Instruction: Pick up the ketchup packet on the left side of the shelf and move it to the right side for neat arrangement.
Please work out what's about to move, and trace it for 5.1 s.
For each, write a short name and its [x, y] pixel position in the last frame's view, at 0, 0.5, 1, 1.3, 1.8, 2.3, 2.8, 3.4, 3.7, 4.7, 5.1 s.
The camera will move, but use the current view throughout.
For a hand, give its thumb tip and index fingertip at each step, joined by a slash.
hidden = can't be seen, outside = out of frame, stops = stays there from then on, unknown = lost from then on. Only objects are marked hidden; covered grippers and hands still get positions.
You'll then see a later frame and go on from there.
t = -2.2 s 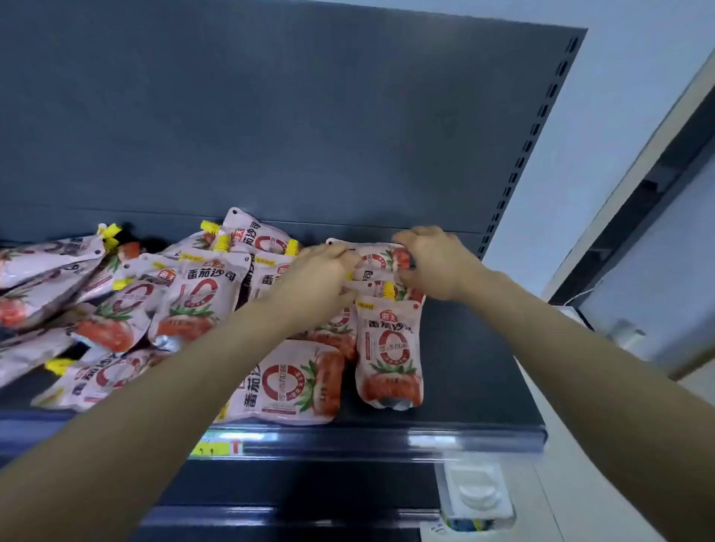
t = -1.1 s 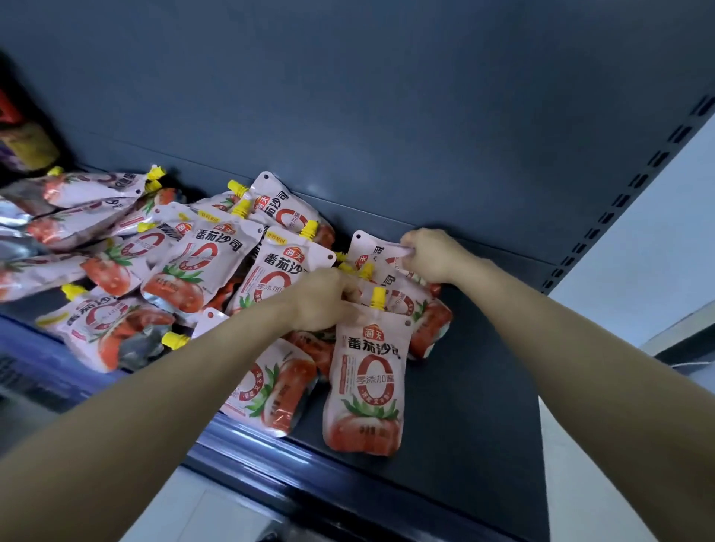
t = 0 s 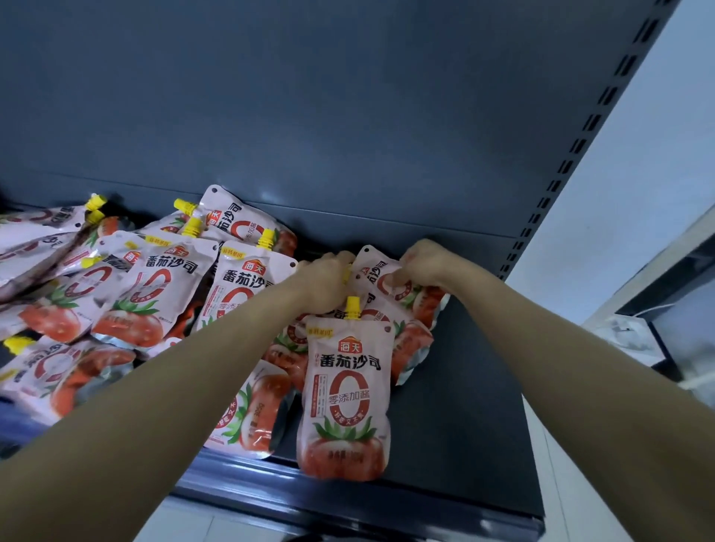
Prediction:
pink ketchup pouch with yellow cap: [400, 285] [429, 267] [432, 258] [445, 251] [473, 253] stops
pink ketchup pouch with yellow cap: [391, 324] [393, 325] [405, 309] [404, 287] [417, 278] [421, 276] [422, 275] [420, 283] [414, 274] stops
pink ketchup pouch with yellow cap: [346, 397] [346, 397] [346, 397] [346, 397] [346, 397] [346, 397] [346, 397] [346, 397] [346, 397] [369, 393] [370, 399]
pink ketchup pouch with yellow cap: [290, 346] [290, 346] [290, 346] [290, 346] [290, 346] [290, 346] [290, 346] [290, 346] [290, 346] [322, 337] [329, 339]
left hand: [357, 287]/[352, 256] [358, 294]/[347, 275] [373, 254]/[375, 254] [396, 226]/[393, 227] [448, 238]/[451, 239] [446, 240]/[447, 218] [424, 235]/[425, 221] [397, 228]/[390, 203] [314, 296]/[304, 273] [333, 341]/[310, 315] [345, 339]/[327, 320]
right hand: [383, 285]/[398, 284] [446, 246]/[452, 245] [460, 248]/[458, 233] [467, 247]/[462, 244] [479, 264]/[482, 255] [472, 274]/[471, 267] [491, 250]/[500, 240] [451, 246]/[451, 222] [359, 322]/[362, 287] [356, 370]/[405, 355] [389, 366]/[410, 357]

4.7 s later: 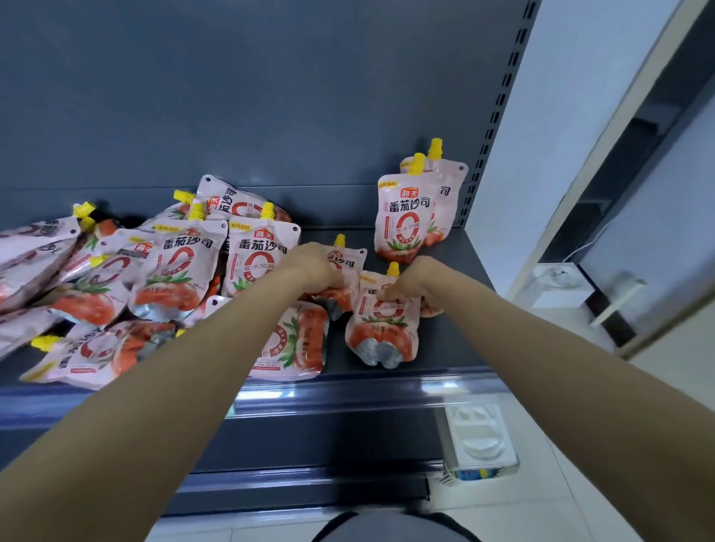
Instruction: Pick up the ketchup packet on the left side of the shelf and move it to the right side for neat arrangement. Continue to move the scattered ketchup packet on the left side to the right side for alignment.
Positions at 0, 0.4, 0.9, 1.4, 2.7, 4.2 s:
pink ketchup pouch with yellow cap: [385, 315] [389, 314] [421, 270] [440, 244] [440, 219] [440, 219]
pink ketchup pouch with yellow cap: [338, 277] [344, 279] [355, 280] [351, 244] [414, 272] [454, 303]
pink ketchup pouch with yellow cap: [281, 341] [281, 341] [281, 341] [281, 341] [281, 341] [262, 341]
left hand: [348, 278]/[322, 265] [358, 275]/[336, 268] [364, 272]/[346, 266] [351, 233]/[346, 220] [444, 277]/[440, 259] [222, 343]/[189, 330]
right hand: [372, 299]/[405, 285] [396, 290]/[412, 277] [435, 238]/[438, 223] [459, 219]/[463, 213] [500, 187]/[488, 173] [259, 263]/[262, 229]

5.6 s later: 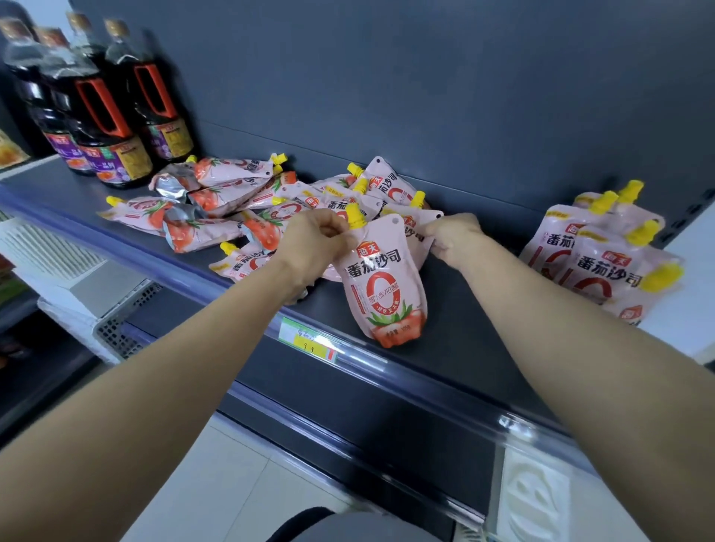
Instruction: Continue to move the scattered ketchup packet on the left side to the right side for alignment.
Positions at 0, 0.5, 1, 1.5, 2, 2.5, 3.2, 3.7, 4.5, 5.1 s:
pink ketchup pouch with yellow cap: [381, 282] [393, 276] [414, 268] [442, 259] [488, 237] [498, 237] [460, 230] stops
pink ketchup pouch with yellow cap: [411, 232] [447, 212] [482, 227] [488, 211] [490, 188] stops
pink ketchup pouch with yellow cap: [341, 207] [341, 207] [341, 207] [341, 207] [341, 207] [341, 207] [341, 207] [336, 227] [337, 231] [307, 206]
pink ketchup pouch with yellow cap: hidden hidden hidden hidden [403, 231] [403, 231] [403, 231] [403, 231] [400, 230] [369, 204]
left hand: [355, 241]/[352, 238] [393, 236]/[393, 231] [413, 236]/[418, 226] [444, 235]/[446, 230] [490, 220]/[486, 215] [482, 199]/[476, 188] [347, 175]/[342, 161] [332, 203]/[334, 183] [342, 205]/[342, 192] [303, 177]/[287, 163]
right hand: [414, 235]/[419, 230] [473, 183]/[471, 182] [501, 194]/[506, 194] [500, 184]/[503, 174] [552, 158]/[543, 151] [521, 134]/[510, 130] [400, 143]/[394, 124] [388, 191]/[391, 176] [385, 225]/[392, 208] [398, 186]/[386, 175]

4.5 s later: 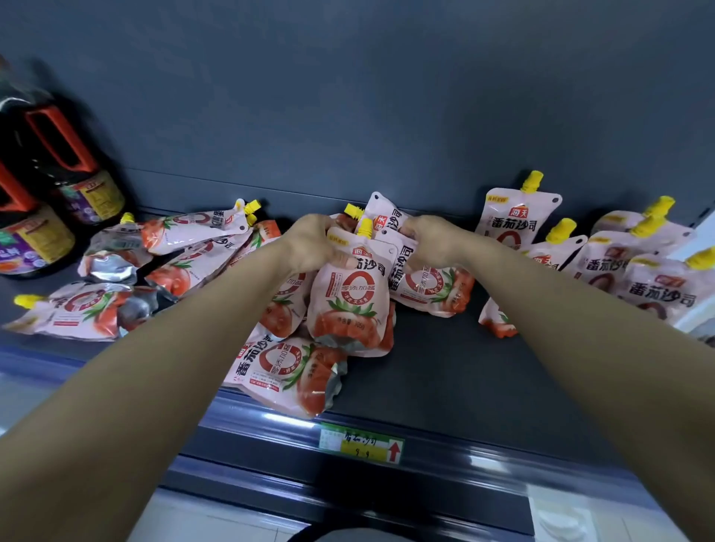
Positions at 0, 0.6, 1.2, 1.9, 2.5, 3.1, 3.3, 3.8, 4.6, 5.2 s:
pink ketchup pouch with yellow cap: [352, 291] [324, 277] [404, 300] [521, 360] [542, 369] [526, 385] stops
pink ketchup pouch with yellow cap: [425, 277] [397, 261] [494, 327] [546, 292] [499, 330] stops
pink ketchup pouch with yellow cap: [385, 217] [385, 217] [385, 217] [385, 217] [385, 217] [385, 217] [385, 217] [401, 245] [409, 250] [418, 241]
left hand: [358, 263]/[351, 245] [316, 244]/[298, 233] [404, 261]/[380, 256] [529, 334]/[520, 331] [558, 356]/[556, 356] [501, 312]/[490, 249] [420, 288]/[426, 219] [291, 257]/[313, 209] [295, 255]/[311, 217] [308, 269]/[320, 238]
right hand: [405, 274]/[406, 251] [422, 232]/[414, 225] [528, 285]/[512, 256] [610, 274]/[577, 255] [618, 248]/[586, 233] [574, 232]/[554, 195] [512, 219]/[491, 180] [387, 217]/[372, 197] [388, 240]/[368, 207] [413, 205]/[416, 192]

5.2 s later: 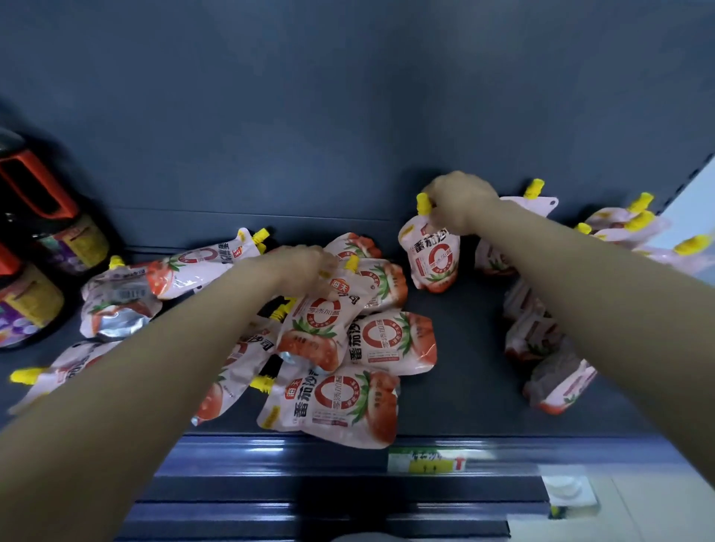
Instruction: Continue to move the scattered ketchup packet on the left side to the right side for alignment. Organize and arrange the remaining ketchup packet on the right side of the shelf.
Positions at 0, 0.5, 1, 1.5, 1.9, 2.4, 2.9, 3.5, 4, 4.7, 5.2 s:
pink ketchup pouch with yellow cap: [431, 251] [431, 244] [433, 244] [431, 245] [436, 240] [440, 216] stops
pink ketchup pouch with yellow cap: [324, 315] [324, 315] [325, 316] [327, 322] [367, 288] [456, 273] stops
pink ketchup pouch with yellow cap: [378, 285] [378, 285] [378, 285] [378, 285] [378, 285] [378, 285] [378, 285] [378, 285] [351, 296] [355, 289] [350, 251]
left hand: [338, 295]/[339, 260] [336, 292]/[329, 259] [337, 294]/[329, 266] [342, 298]/[336, 271] [377, 257]/[376, 251] [455, 251]/[450, 246] [447, 253]/[449, 237] [307, 304]/[319, 277] [260, 339]/[275, 321] [276, 339]/[285, 322] [320, 338]/[317, 315]
right hand: [432, 220]/[430, 207] [445, 214]/[451, 210] [455, 198]/[445, 188] [457, 195]/[443, 178] [470, 189]/[456, 179] [516, 193]/[502, 185] [501, 195]/[486, 187] [357, 248]/[341, 243] [336, 306]/[298, 271] [327, 273]/[304, 275] [363, 202]/[342, 203]

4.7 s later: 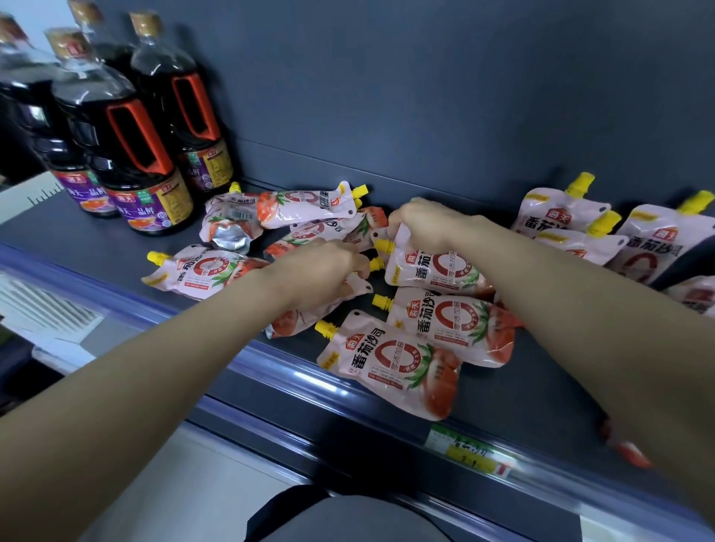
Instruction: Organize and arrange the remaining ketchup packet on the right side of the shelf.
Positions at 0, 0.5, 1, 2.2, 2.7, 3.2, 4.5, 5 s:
pink ketchup pouch with yellow cap: [438, 266] [449, 222] [461, 213] [462, 300] [650, 396] outside stops
pink ketchup pouch with yellow cap: [452, 324] [451, 323] [451, 324] [405, 280] [479, 299] [563, 374] [561, 392] [561, 392]
left hand: [353, 287]/[365, 275] [393, 301]/[394, 279] [406, 316]/[390, 299] [424, 243]/[415, 241] [478, 234]/[469, 250] [578, 316]/[565, 333] [389, 296]/[386, 243] [340, 358]/[327, 343]
right hand: [415, 241]/[392, 238] [476, 175]/[453, 172] [487, 167]/[475, 163] [557, 219]/[553, 225] [627, 272]/[621, 272] [698, 268]/[670, 271] [479, 248]/[456, 219] [424, 279]/[415, 278]

